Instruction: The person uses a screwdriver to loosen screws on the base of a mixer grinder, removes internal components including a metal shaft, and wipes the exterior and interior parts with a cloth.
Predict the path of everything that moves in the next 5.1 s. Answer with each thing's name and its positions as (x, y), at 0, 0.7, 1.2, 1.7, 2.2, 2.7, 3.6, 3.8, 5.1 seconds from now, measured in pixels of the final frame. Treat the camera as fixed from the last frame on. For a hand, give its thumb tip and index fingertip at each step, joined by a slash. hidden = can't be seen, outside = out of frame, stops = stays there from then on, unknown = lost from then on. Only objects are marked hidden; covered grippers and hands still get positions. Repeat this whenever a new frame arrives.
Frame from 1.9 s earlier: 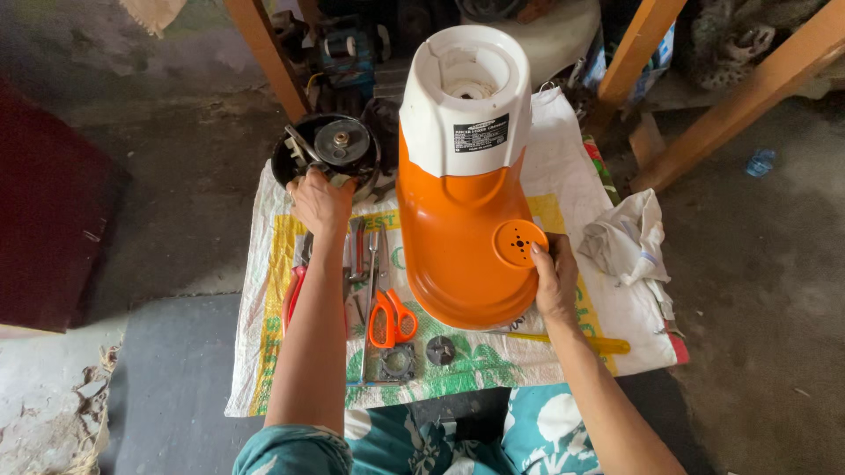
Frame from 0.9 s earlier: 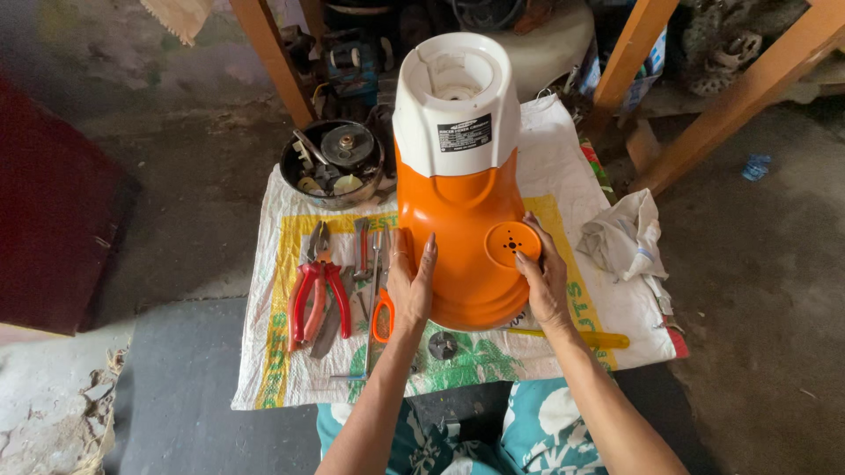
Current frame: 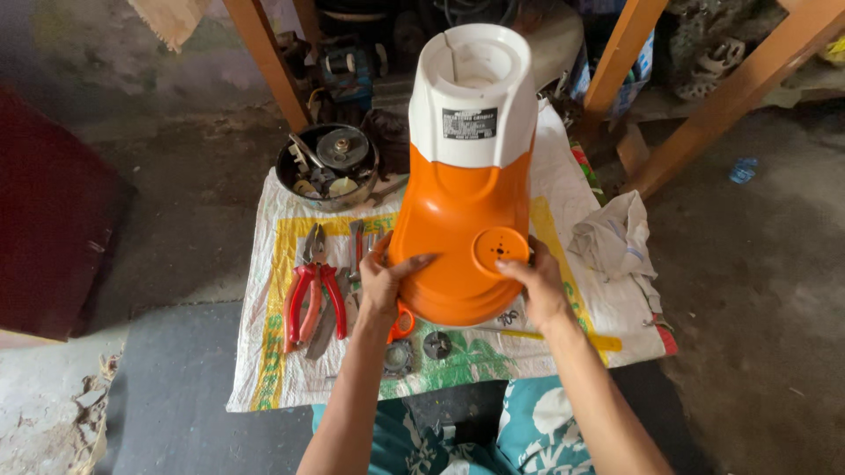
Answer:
orange and white mixer grinder: (467, 187) (479, 197) (490, 186) stops
yellow-handled screwdriver: (541, 336) (541, 336) (541, 336) (537, 323) (484, 247) (456, 187) (399, 209) (417, 202) (400, 201)
left hand: (425, 258)/(395, 232) (393, 235)/(343, 233) (404, 223)/(368, 215) (420, 211)/(395, 188) (415, 208)/(421, 193) stops
right hand: (501, 264)/(503, 235) (495, 263)/(531, 251) (517, 232)/(557, 190) (539, 333)/(538, 313) (525, 267)/(524, 252) (457, 212)/(465, 219) (424, 205)/(417, 187) (420, 202)/(447, 178) (422, 199)/(434, 171)

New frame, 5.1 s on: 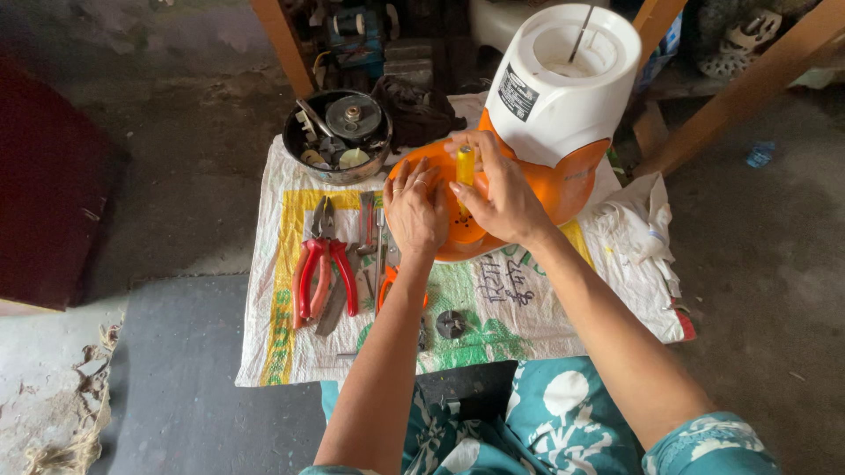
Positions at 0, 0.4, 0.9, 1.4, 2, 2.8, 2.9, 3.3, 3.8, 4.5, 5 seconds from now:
yellow-handled screwdriver: (465, 182) (462, 173) (461, 172) (466, 180) (499, 151) (482, 184) (486, 177) (487, 190) (482, 177) stops
left hand: (439, 184)/(436, 171) (447, 196)/(447, 174) (466, 211)/(460, 200) (468, 208)/(457, 206) (470, 236)/(470, 193) (474, 218)/(465, 205) stops
right hand: (450, 178)/(464, 148) (450, 182)/(476, 169) (450, 167)/(471, 140) (437, 172)/(474, 150) (483, 130)/(512, 102) (455, 177)/(476, 144) (455, 169)/(490, 145) (476, 160)/(475, 132) (441, 156)/(484, 150) (448, 165)/(497, 154) (454, 172)/(482, 156)

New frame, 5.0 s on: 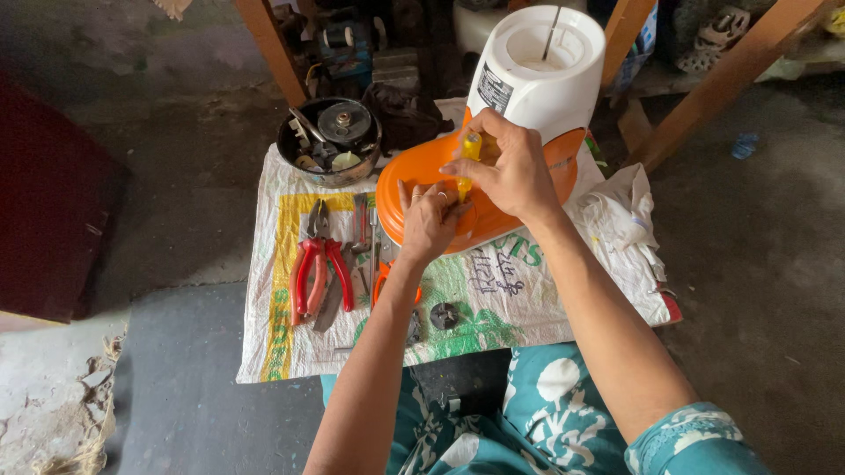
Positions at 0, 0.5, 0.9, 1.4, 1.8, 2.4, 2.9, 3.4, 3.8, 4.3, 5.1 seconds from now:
yellow-handled screwdriver: (467, 169) (461, 162) (458, 172) (459, 162) (456, 182) (471, 166) (465, 157) (474, 147) (449, 168) (482, 155) (442, 164)
left hand: (471, 208)/(461, 202) (462, 202)/(456, 200) (472, 208)/(457, 200) (454, 206)/(463, 196) (454, 210)/(453, 197) (475, 117)/(485, 124) (466, 99)/(459, 115) (462, 96)/(478, 121) (422, 102)/(439, 128) (475, 102)/(474, 130) (411, 118)/(436, 139)
right hand: (443, 163)/(469, 147) (451, 151)/(473, 118) (444, 160)/(463, 135) (458, 206)/(463, 179) (469, 205)/(466, 195) (469, 208)/(472, 194) stops

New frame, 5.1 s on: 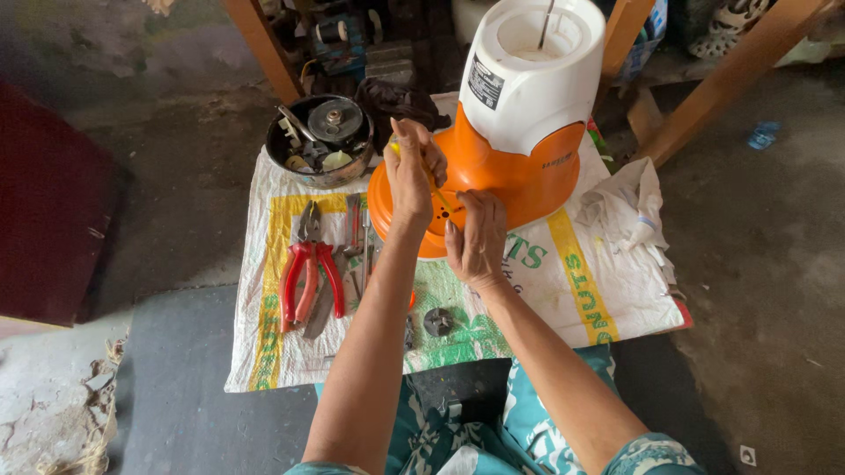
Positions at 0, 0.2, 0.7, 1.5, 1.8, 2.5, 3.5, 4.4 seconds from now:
yellow-handled screwdriver: (424, 172) (404, 167) (402, 154) (422, 143) (429, 153) hidden hidden (446, 162)
left hand: (388, 124)/(418, 145) (333, 118)/(396, 135) (357, 98)/(401, 130) (384, 89)/(425, 114) (390, 91)/(431, 115) (431, 95)/(463, 120) (460, 81)/(440, 118) (446, 108)/(456, 118)

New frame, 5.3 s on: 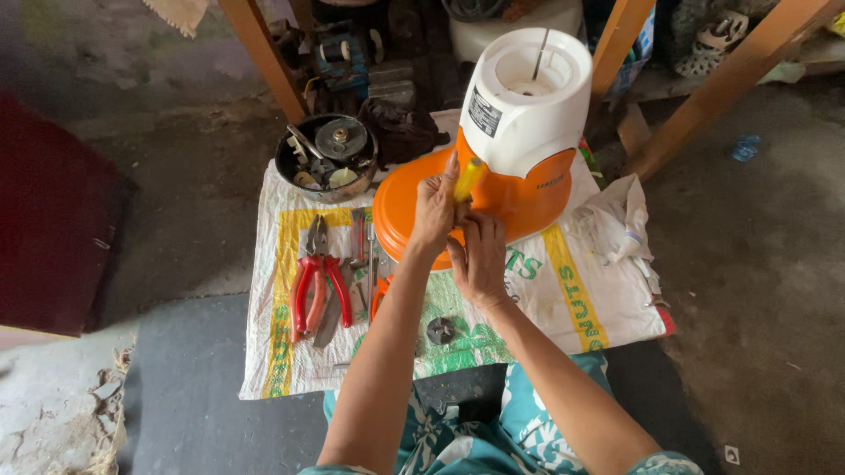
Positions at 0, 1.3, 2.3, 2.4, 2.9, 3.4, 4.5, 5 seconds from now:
yellow-handled screwdriver: (466, 186) (449, 188) (440, 191) (436, 189) (443, 183) (447, 190) (433, 185) (457, 174)
left hand: (444, 160)/(457, 197) (435, 227)/(442, 211) (450, 229)/(443, 218) (450, 227)/(442, 217) (445, 223)/(440, 224) (454, 224)/(443, 224) (439, 225)/(438, 214) (463, 245)/(427, 205)
right hand: (451, 237)/(457, 220) (430, 163)/(465, 170) (422, 186)/(433, 168) (410, 188)/(439, 171) (427, 175)/(416, 143) (410, 182)/(451, 174) (418, 186)/(431, 163) (439, 162)/(460, 132)

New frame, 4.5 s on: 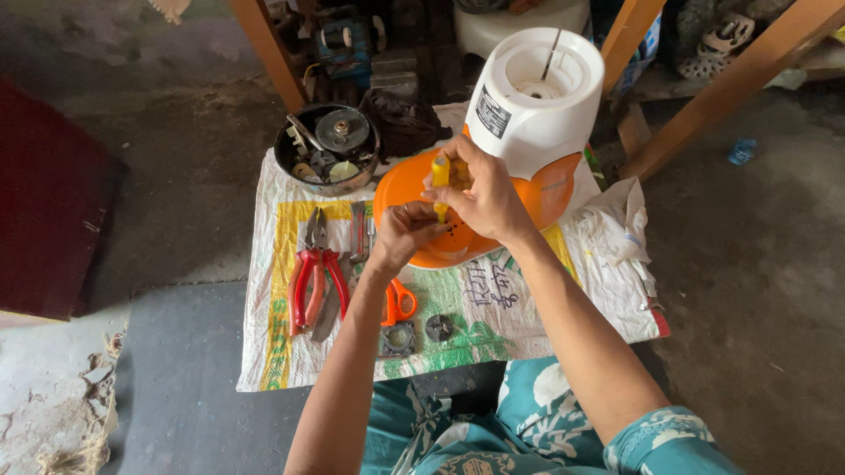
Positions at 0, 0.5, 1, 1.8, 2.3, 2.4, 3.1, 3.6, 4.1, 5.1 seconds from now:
yellow-handled screwdriver: (441, 189) (467, 179) (470, 165) (458, 180) (449, 194) (455, 189) (457, 181) (454, 187) (456, 191) (446, 172)
left hand: (442, 226)/(442, 214) (467, 247)/(431, 205) (470, 246)/(433, 206) (471, 245)/(434, 204) (473, 244)/(434, 203) (472, 243)/(436, 203) (473, 244)/(436, 206) (473, 243)/(435, 204) (473, 244)/(434, 204) (467, 222)/(434, 167)
right hand: (426, 189)/(440, 166) (450, 167)/(472, 136) (451, 153)/(470, 116) (437, 175)/(451, 144) (427, 178)/(438, 158) (422, 174)/(449, 160) (432, 168)/(453, 147) (428, 173)/(450, 161) (433, 178)/(448, 165) (425, 164)/(444, 141)

